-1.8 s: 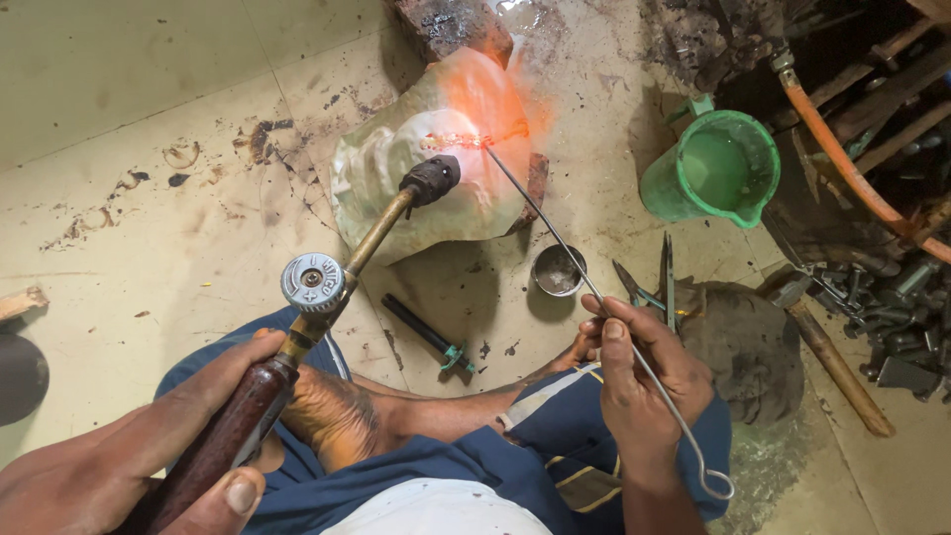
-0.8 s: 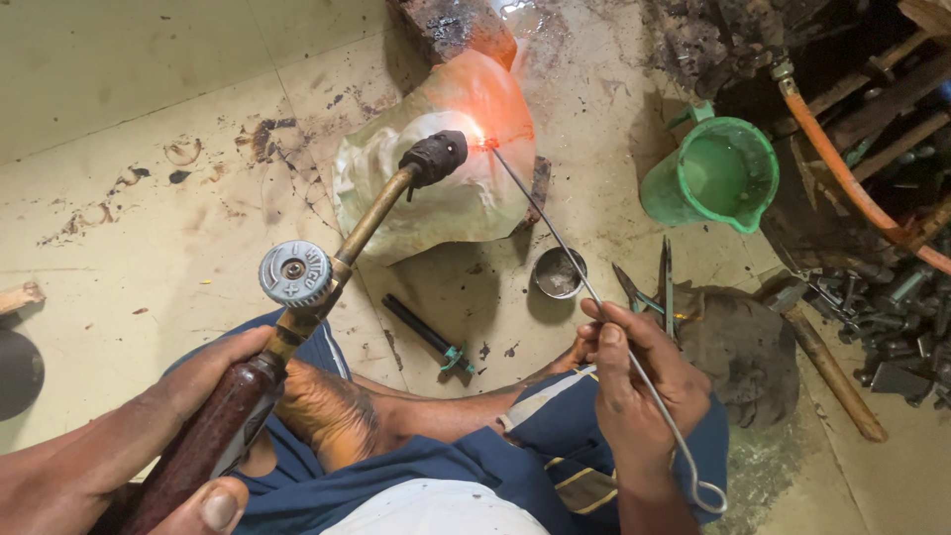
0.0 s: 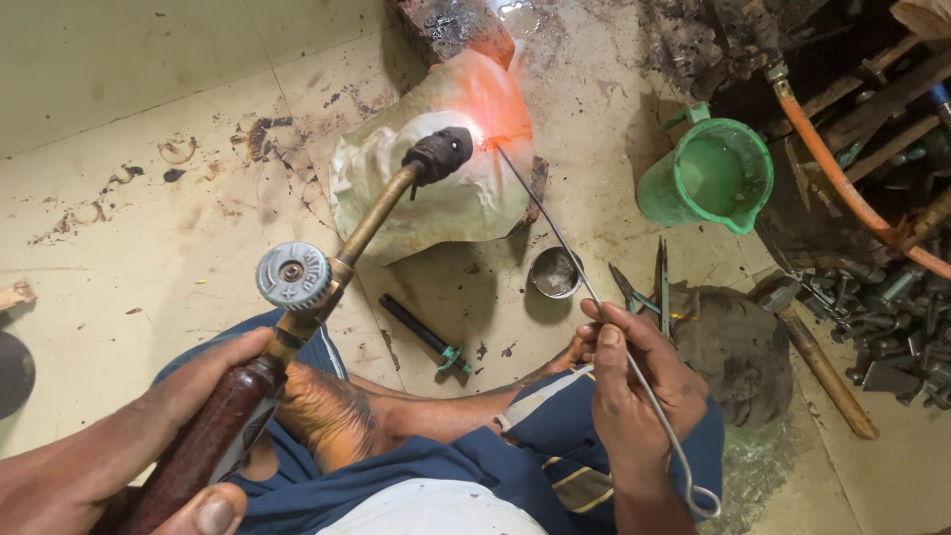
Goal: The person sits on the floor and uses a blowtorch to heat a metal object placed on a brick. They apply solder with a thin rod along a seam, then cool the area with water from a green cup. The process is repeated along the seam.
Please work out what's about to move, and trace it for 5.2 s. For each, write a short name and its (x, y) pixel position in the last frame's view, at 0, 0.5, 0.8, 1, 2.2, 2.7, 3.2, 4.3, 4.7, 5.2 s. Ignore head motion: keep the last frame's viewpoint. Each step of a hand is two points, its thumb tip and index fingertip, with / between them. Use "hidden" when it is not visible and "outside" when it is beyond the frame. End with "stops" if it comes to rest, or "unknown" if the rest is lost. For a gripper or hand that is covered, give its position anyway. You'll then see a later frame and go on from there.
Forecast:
brass blowtorch with dark red handle: (294, 327) (311, 340) (305, 338) (295, 329) (118, 303) (296, 334) (293, 333) (297, 327) (301, 323) (285, 320)
left hand: (240, 474)/(236, 357) (256, 483)/(256, 362) (259, 482)/(255, 358) (239, 474)/(238, 356) (205, 464)/(208, 350) (252, 468)/(235, 359) (251, 468)/(234, 355) (242, 469)/(236, 352) (245, 467)/(238, 351) (245, 455)/(229, 347)
right hand: (613, 330)/(608, 305) (615, 333)/(610, 309) (616, 333)/(613, 307) (619, 332)/(617, 306) (595, 328)/(589, 307) (598, 325)/(592, 305) stops

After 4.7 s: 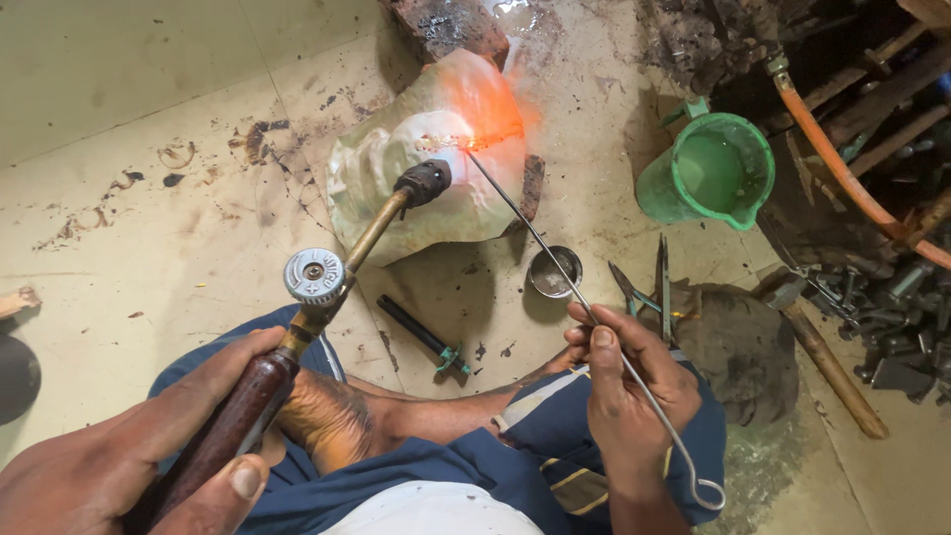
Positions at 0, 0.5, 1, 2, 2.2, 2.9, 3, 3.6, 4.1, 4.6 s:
brass blowtorch with dark red handle: (306, 324) (291, 321) (298, 319) (300, 318) (303, 320) (299, 323) (298, 323) (298, 322) (292, 321) (259, 323)
left hand: (250, 465)/(245, 351) (250, 453)/(237, 347) (255, 460)/(238, 343) (251, 462)/(236, 347) (260, 460)/(241, 346) (252, 467)/(242, 351) (253, 466)/(243, 351) (253, 461)/(244, 348) (234, 460)/(234, 352) (216, 462)/(210, 355)

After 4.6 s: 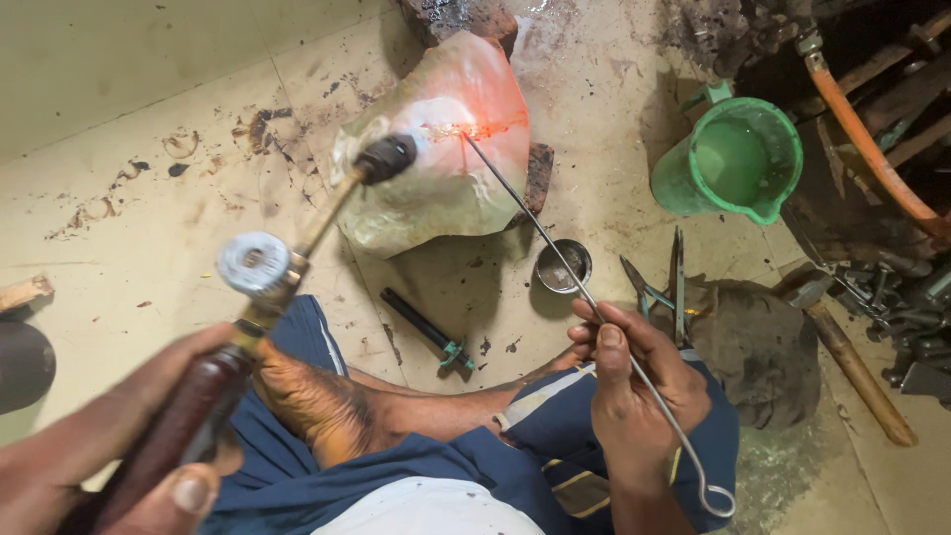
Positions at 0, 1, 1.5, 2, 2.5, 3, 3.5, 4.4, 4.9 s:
brass blowtorch with dark red handle: (260, 315) (288, 313) (286, 312) (294, 314) (294, 316) (294, 316) (293, 313) (294, 313) (285, 312)
left hand: (215, 454)/(212, 346) (227, 457)/(227, 349) (226, 453)/(227, 345) (238, 457)/(233, 349) (237, 460)/(234, 351) (239, 459)/(233, 352) (238, 451)/(240, 343) (235, 455)/(237, 346) (227, 448)/(228, 343)

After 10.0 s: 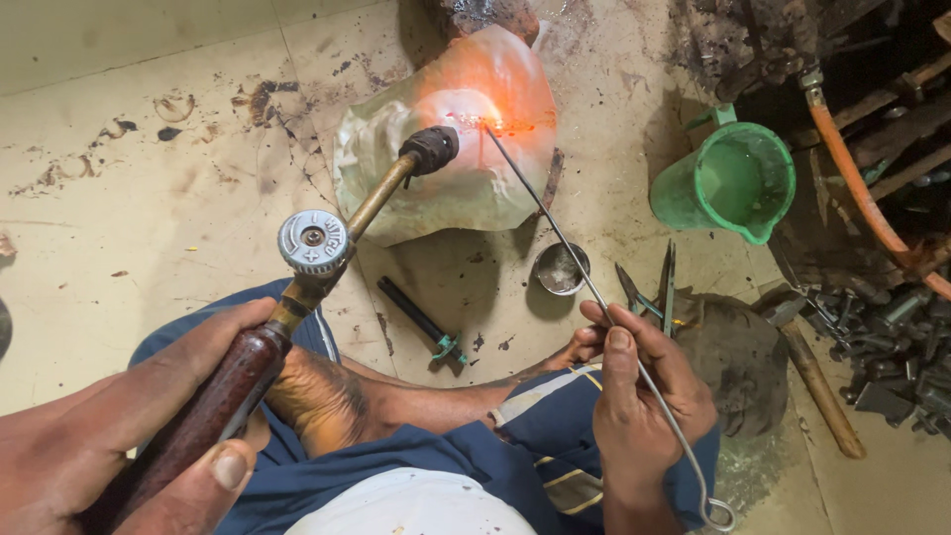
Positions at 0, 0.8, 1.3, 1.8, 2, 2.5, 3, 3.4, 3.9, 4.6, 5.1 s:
brass blowtorch with dark red handle: (296, 297) (293, 300) (288, 299) (288, 302) (361, 318) (329, 304) (282, 269) (327, 284) (390, 344) (440, 388) (411, 377)
thin metal rod with looped end: (606, 315) (601, 315) (596, 309) (634, 324) (657, 348) (565, 413) (504, 390) (514, 364) (502, 365) (499, 341) (499, 341)
left hand: (225, 438)/(237, 326) (225, 440)/(234, 323) (226, 440)/(234, 324) (235, 459)/(240, 327) (296, 470)/(304, 337) (260, 457)/(265, 322) (214, 428)/(220, 294) (277, 377)/(284, 294) (325, 450)/(342, 349) (400, 478)/(425, 401) (410, 464)/(434, 406)
right hand: (620, 333)/(618, 306) (615, 335)/(616, 307) (612, 329)/(610, 303) (654, 358)/(654, 330) (673, 382)/(676, 356) (582, 450)/(579, 428) (505, 420)/(492, 393) (532, 437)/(512, 396) (523, 415)/(513, 376) (427, 430)/(428, 381) (343, 409)/(344, 350)

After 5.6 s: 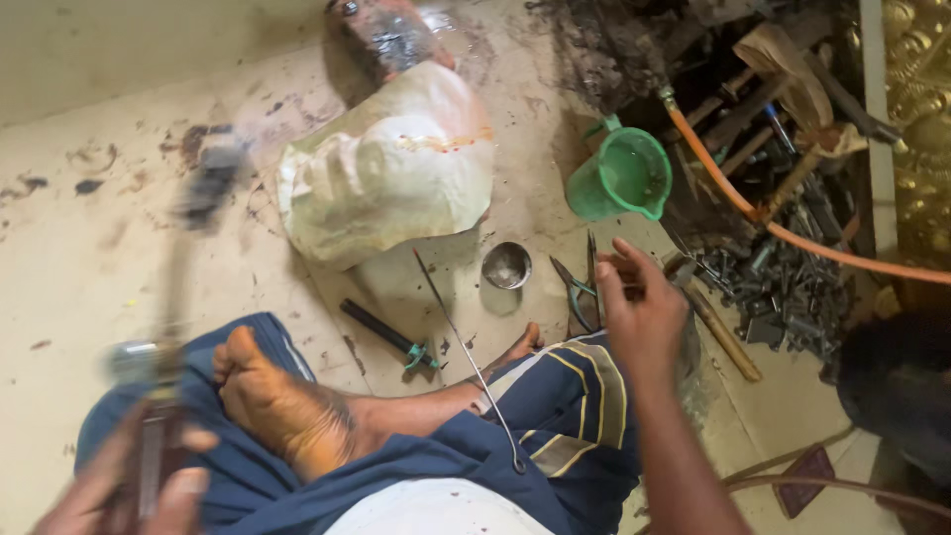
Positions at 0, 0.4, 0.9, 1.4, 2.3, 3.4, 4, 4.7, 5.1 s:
brass blowtorch with dark red handle: (163, 379) (91, 391) (102, 373) (106, 352) (146, 374) (133, 347) (105, 362) (94, 366) (94, 381)
silver embossed metal face mask: (388, 168) (388, 168) (388, 168) (388, 168) (388, 168) (417, 89) (412, 121) stops
pliers with teal handles: (574, 287) (571, 293) (582, 277) (607, 217) (527, 112) (480, 218) (463, 260) (553, 261) (553, 261)
left hand: (184, 473)/(157, 408) (130, 463)/(135, 436) (135, 451)/(138, 417) (140, 429)/(140, 395) (176, 448)/(175, 421) (167, 426)/(170, 397) (133, 443)/(130, 409) (126, 435)/(138, 422) (118, 453)/(130, 437)
right hand: (601, 272)/(615, 243) (568, 311)/(584, 300) (582, 286)/(587, 288) (605, 224)/(598, 236) (532, 129)/(553, 129) (487, 214)/(476, 225) (475, 285)/(463, 298) (592, 268)/(598, 260) (579, 279)/(598, 271)

